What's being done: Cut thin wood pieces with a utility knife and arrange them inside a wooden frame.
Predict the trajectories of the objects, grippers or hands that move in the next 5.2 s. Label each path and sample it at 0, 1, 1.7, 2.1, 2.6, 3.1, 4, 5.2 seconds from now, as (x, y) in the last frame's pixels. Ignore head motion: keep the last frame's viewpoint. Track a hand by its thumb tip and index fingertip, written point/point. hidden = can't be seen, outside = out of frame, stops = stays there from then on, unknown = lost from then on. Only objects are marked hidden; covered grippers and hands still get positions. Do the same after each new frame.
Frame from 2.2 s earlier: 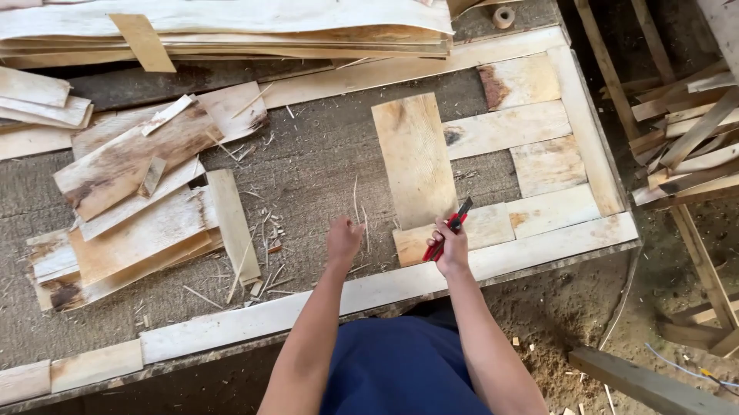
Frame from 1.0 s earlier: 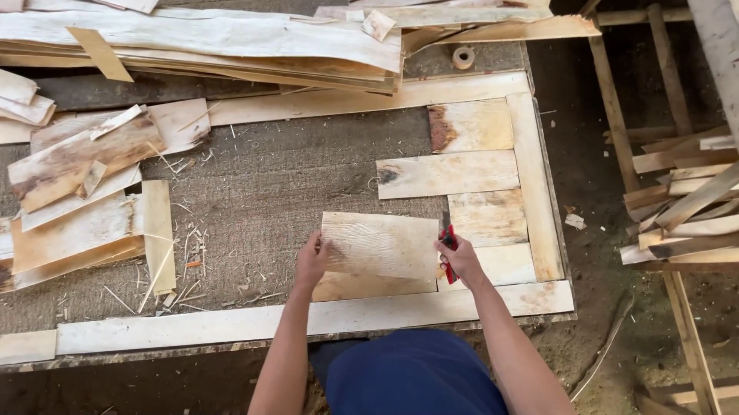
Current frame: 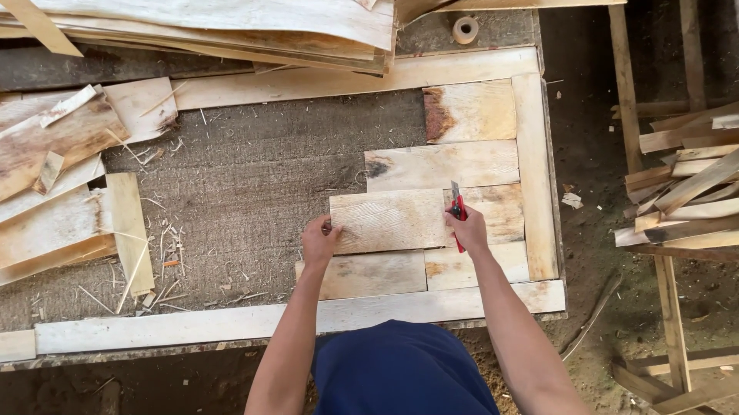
red and black utility knife: (458, 213) (456, 214) (453, 214) (451, 213) (450, 215) (451, 217) (376, 254) (270, 233)
left hand: (340, 228)/(331, 218) (339, 233)/(330, 218) (358, 237)/(354, 214) (357, 238)/(354, 214) (357, 239)/(354, 214) (356, 238)/(347, 214) (269, 293)/(266, 281) (59, 264)/(56, 240)
right hand: (442, 216)/(444, 210) (442, 219)/(443, 212) (437, 220)/(445, 215) (436, 222)/(444, 218) (437, 222)/(446, 218) (437, 225)/(445, 224) (367, 267)/(373, 265) (267, 254)/(281, 248)

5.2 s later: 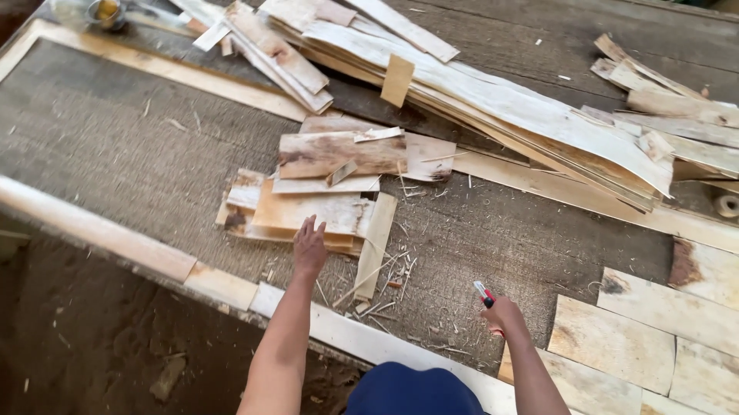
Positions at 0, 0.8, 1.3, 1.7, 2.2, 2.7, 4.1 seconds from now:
red and black utility knife: (488, 301) (483, 298) (450, 286) (470, 296) (496, 302) (472, 296) (465, 302)
veneer piece with ragged brown end: (312, 211) (302, 192) (407, 254) (435, 280) (464, 275) (449, 253) (442, 247)
narrow pale wood strip: (375, 246) (375, 246) (375, 246) (375, 244) (371, 224) (317, 202) (458, 262)
left hand: (318, 246)/(325, 227) (302, 174)/(308, 170) (395, 226)/(400, 222) (387, 248)/(376, 244) (369, 254)/(363, 248) (329, 230)/(316, 229) (447, 275)/(443, 273)
right hand: (480, 319)/(491, 319) (480, 314)/(487, 316) (427, 280)/(436, 267) (451, 282)/(459, 295) (481, 286)/(490, 297) (458, 280)/(464, 285) (446, 296)/(451, 300)

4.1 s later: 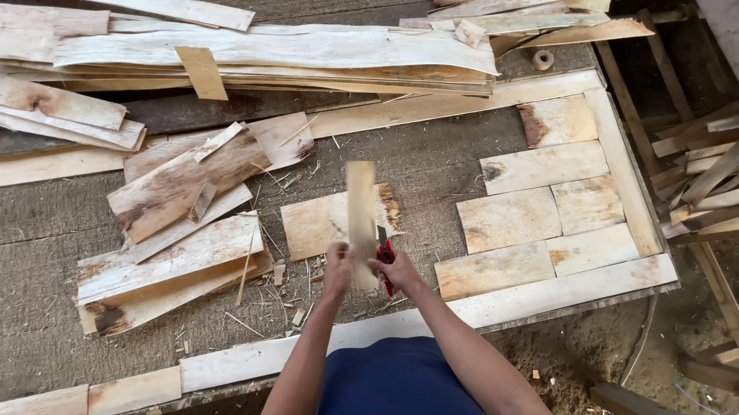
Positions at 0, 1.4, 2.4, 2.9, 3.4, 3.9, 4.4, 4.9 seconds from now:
red and black utility knife: (386, 258) (426, 214) (548, 176) (547, 144) (544, 148) (545, 148) (550, 144) (516, 186)
veneer piece with ragged brown end: (338, 222) (338, 198) (472, 159) (480, 136) (477, 138) (477, 140) (474, 143) (444, 187)
narrow pale wood strip: (363, 225) (334, 270) stops
left hand: (355, 246)/(353, 244) (286, 217)/(274, 209) (429, 182)/(411, 165) (438, 159)/(422, 145) (437, 159)/(421, 146) (434, 161)/(421, 147) (430, 167)/(416, 153) (346, 270)/(326, 277)
right hand: (366, 264)/(373, 263) (405, 216)/(410, 214) (531, 175)/(532, 171) (533, 145)/(532, 142) (531, 149)/(529, 147) (531, 150)/(530, 148) (531, 142)/(535, 146) (497, 184)/(499, 185)

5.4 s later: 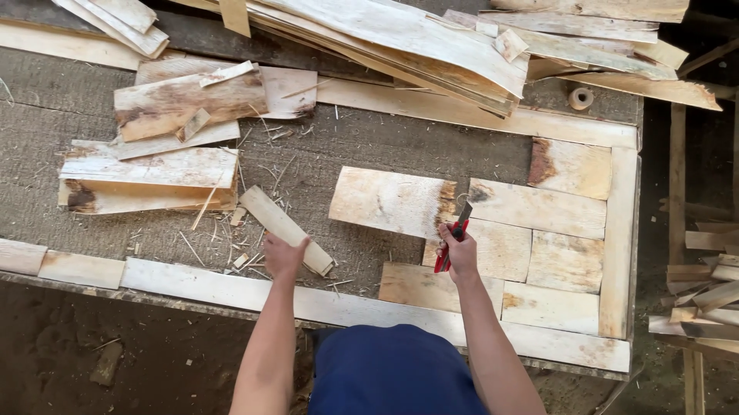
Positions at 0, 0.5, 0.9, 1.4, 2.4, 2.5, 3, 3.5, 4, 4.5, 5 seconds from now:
red and black utility knife: (455, 236) (445, 244) (443, 247) (402, 231) (380, 253) (381, 252) (382, 250) (384, 248) (387, 246) (386, 241) (387, 236)
veneer piece with ragged brown end: (393, 203) (389, 206) (380, 204) (338, 202) (321, 202) stops
narrow pale wood strip: (288, 231) (289, 232) (289, 228) (257, 215) (350, 213) (351, 212) (352, 210) (356, 208) (356, 208) (356, 206) (355, 199)
left hand: (310, 239)/(275, 240) (301, 246)/(274, 239) (286, 232)/(280, 230) (250, 226)/(250, 213) (347, 215)/(344, 205) (347, 216)/(340, 198) (357, 215)/(353, 186) (363, 221)/(361, 188) stops
right hand: (438, 225)/(442, 226) (429, 232)/(435, 234) (427, 234)/(432, 236) (385, 221)/(389, 221) (361, 248)/(365, 245) (364, 247)/(368, 243) (367, 247)/(369, 244) (369, 246)/(371, 242) (371, 246)/(374, 242) (371, 244)/(373, 241) (371, 235)/(375, 232)

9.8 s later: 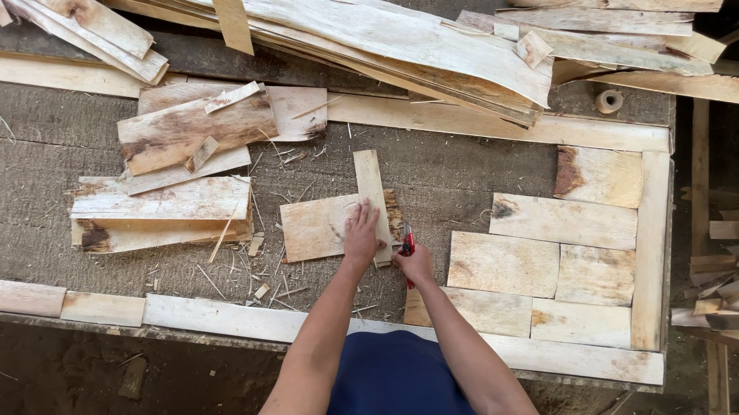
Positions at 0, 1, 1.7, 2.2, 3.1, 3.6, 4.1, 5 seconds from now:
red and black utility knife: (409, 254) (396, 203) (386, 203) (392, 238) (392, 205) (386, 199) (388, 210) (398, 255)
right hand: (394, 256)/(397, 251) (387, 218)/(394, 220) (376, 218)/(387, 218) (386, 259)/(397, 250) (384, 217)/(395, 222) (377, 211)/(387, 215) (376, 222)/(385, 226) (392, 263)/(398, 271)

